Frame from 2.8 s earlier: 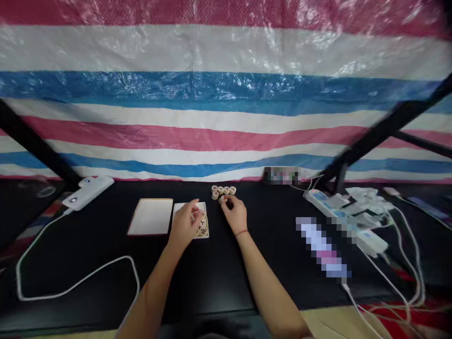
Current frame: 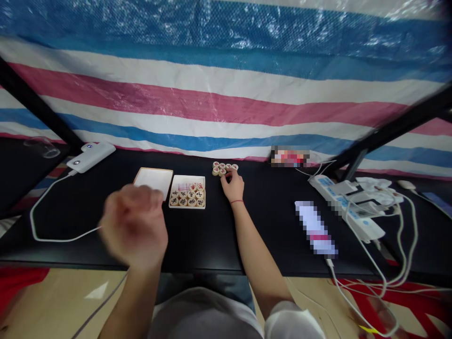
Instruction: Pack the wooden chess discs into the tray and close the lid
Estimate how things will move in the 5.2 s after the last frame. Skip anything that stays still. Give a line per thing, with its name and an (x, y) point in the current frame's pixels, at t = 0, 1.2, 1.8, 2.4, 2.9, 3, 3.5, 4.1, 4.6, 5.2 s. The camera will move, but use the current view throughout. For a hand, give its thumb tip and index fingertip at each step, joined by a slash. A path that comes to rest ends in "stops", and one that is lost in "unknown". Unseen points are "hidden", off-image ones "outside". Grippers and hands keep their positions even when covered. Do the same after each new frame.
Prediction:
wooden disc, red character: hidden (198, 181) (233, 175) (230, 176) (230, 176) (230, 176) (230, 176) hidden hidden hidden
wooden disc, red character: hidden hidden (188, 177) (202, 181) (236, 173) (234, 174) (232, 174) (230, 172) stops
right hand: (224, 176)/(226, 170) (199, 187)/(199, 176) (231, 176)/(233, 174) (199, 185)/(200, 182) (233, 175)/(236, 170) (233, 177)/(235, 173) (231, 178)/(232, 175) (229, 176)/(231, 174) (213, 178)/(210, 179) (203, 182)/(200, 185)

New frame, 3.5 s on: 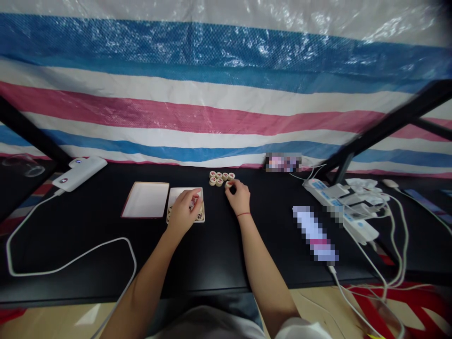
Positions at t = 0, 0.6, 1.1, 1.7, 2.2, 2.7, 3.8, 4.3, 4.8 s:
wooden disc, red character: hidden hidden hidden hidden (197, 193) (199, 193) (233, 183) stops
wooden disc, red character: hidden hidden hidden hidden (193, 191) (194, 190) (197, 194) (214, 188) (233, 182)
left hand: (198, 198)/(201, 191) (199, 198)/(203, 195) (192, 197)/(191, 200) (196, 198)/(194, 203) (195, 192)/(194, 187) (194, 191)/(194, 190) (199, 197)/(198, 189) (201, 199)/(201, 188) (201, 200)/(204, 191)
right hand: (228, 188)/(229, 184) (226, 185)/(228, 183) (211, 190)/(207, 190) (201, 194)/(198, 197) (201, 199)/(197, 191) (198, 199)/(196, 190) (230, 183)/(230, 181) (215, 188)/(215, 186) (232, 185)/(233, 182)

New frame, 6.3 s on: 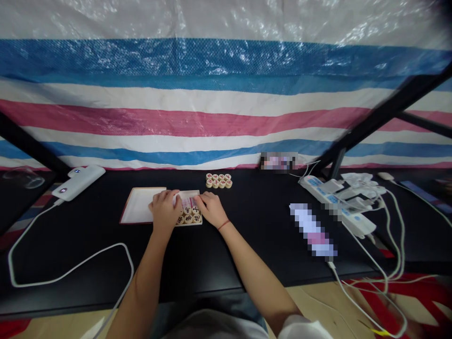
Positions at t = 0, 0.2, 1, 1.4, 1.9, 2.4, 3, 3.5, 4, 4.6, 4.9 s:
white tray of chess discs: (184, 208) (184, 208) (190, 208) (195, 209) (198, 211) (191, 211) stops
wooden disc, black character: hidden hidden hidden hidden hidden (194, 197) (220, 191) (217, 194) (218, 194) (212, 192) (211, 192)
wooden disc, black character: hidden hidden hidden hidden hidden (186, 196) (177, 191) (177, 191) (179, 193) (182, 194) (190, 198)
left hand: (177, 198)/(178, 192) (172, 198)/(174, 192) (177, 206)/(179, 209) (183, 210)/(182, 211) (187, 215)/(188, 216) (186, 198)/(186, 194) (181, 193)/(177, 187) (183, 194)/(178, 186) (184, 195)/(179, 186) (187, 197)/(183, 188) (191, 202)/(191, 192)
right hand: (196, 197)/(196, 204) (199, 196)/(197, 204) (205, 200)/(200, 200) (209, 200)/(204, 200) (210, 199)/(206, 200) (199, 201)/(197, 192) (218, 194)/(217, 189) (218, 197)/(217, 191) (220, 198)/(219, 196) (214, 195)/(212, 195) (205, 196)/(203, 195)

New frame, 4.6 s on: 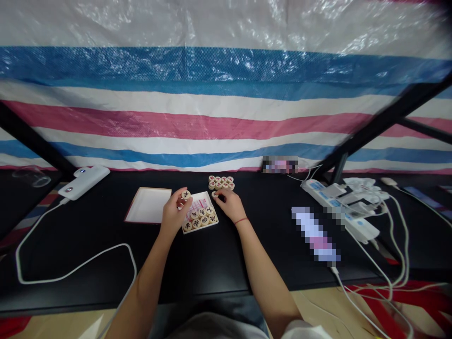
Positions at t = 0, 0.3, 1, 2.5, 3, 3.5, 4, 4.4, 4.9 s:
wooden disc, black character: (186, 195) (194, 199) (217, 189) (212, 191) stops
left hand: (190, 198)/(186, 189) (194, 203)/(195, 193) (210, 220)/(209, 204) (205, 225)/(203, 199) (203, 222)/(203, 199) (197, 210)/(197, 203) (197, 210)/(195, 211) (196, 203)/(195, 200) (197, 202)/(195, 198)
right hand: (216, 197)/(215, 196) (208, 197)/(206, 196) (218, 191)/(219, 188) unknown

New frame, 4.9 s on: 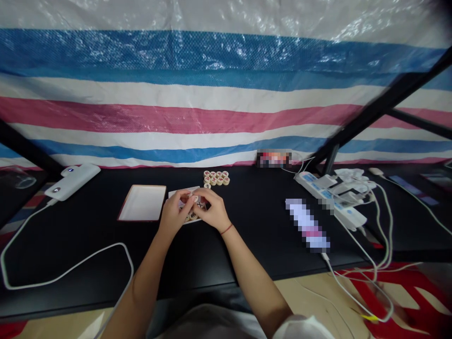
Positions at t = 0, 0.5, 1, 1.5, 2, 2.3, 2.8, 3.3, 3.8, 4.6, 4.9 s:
wooden disc, black character: (194, 199) (215, 191) (214, 189) (214, 188) (214, 188) (214, 188) (214, 188) hidden hidden hidden hidden
wooden disc, black character: hidden hidden hidden hidden hidden hidden (192, 199) (214, 185) stops
left hand: (192, 198)/(190, 195) (184, 196)/(186, 195) (184, 199)/(186, 198) (176, 202)/(180, 203) (185, 206)/(185, 209) (191, 205)/(190, 208) (190, 199)/(190, 199) (181, 195)/(182, 196) (176, 199)/(179, 198) (186, 204)/(185, 205) (188, 196)/(187, 195)
right hand: (196, 202)/(193, 196) (217, 194)/(216, 192) (217, 191)/(214, 188) (204, 198)/(198, 197) (204, 198)/(200, 202) (203, 198)/(199, 202) (197, 203)/(194, 197) (214, 190)/(213, 186) (215, 189)/(215, 186) (198, 196)/(199, 200) (193, 204)/(190, 197)

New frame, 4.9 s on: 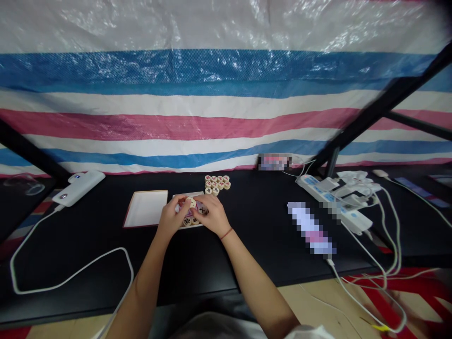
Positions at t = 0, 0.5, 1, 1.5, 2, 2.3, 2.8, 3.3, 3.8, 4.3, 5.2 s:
wooden disc, black character: (193, 203) (225, 192) (221, 192) (221, 194) (222, 195) hidden hidden hidden hidden hidden hidden
wooden disc, black character: (188, 200) (178, 194) (185, 195) (208, 193) (224, 193) (223, 192) stops
wooden disc, black character: hidden hidden hidden hidden hidden hidden hidden hidden (197, 201) (198, 200) (227, 195)
left hand: (189, 200)/(189, 199) (181, 196)/(178, 191) (188, 200)/(184, 192) (197, 207)/(197, 196) (195, 206)/(196, 195) (195, 207)/(197, 196) (196, 207)/(200, 204) (202, 212)/(199, 215) (196, 204)/(194, 201) (193, 203)/(193, 200) (198, 207)/(199, 199)
right hand: (194, 209)/(191, 201) (224, 194)/(225, 193) (222, 196)/(221, 193) (209, 199)/(210, 191) (224, 199)/(223, 194) (223, 197)/(223, 190) (224, 194)/(223, 189) (203, 198)/(203, 210) (202, 206)/(197, 200) (200, 204)/(198, 199) (208, 198)/(209, 195)

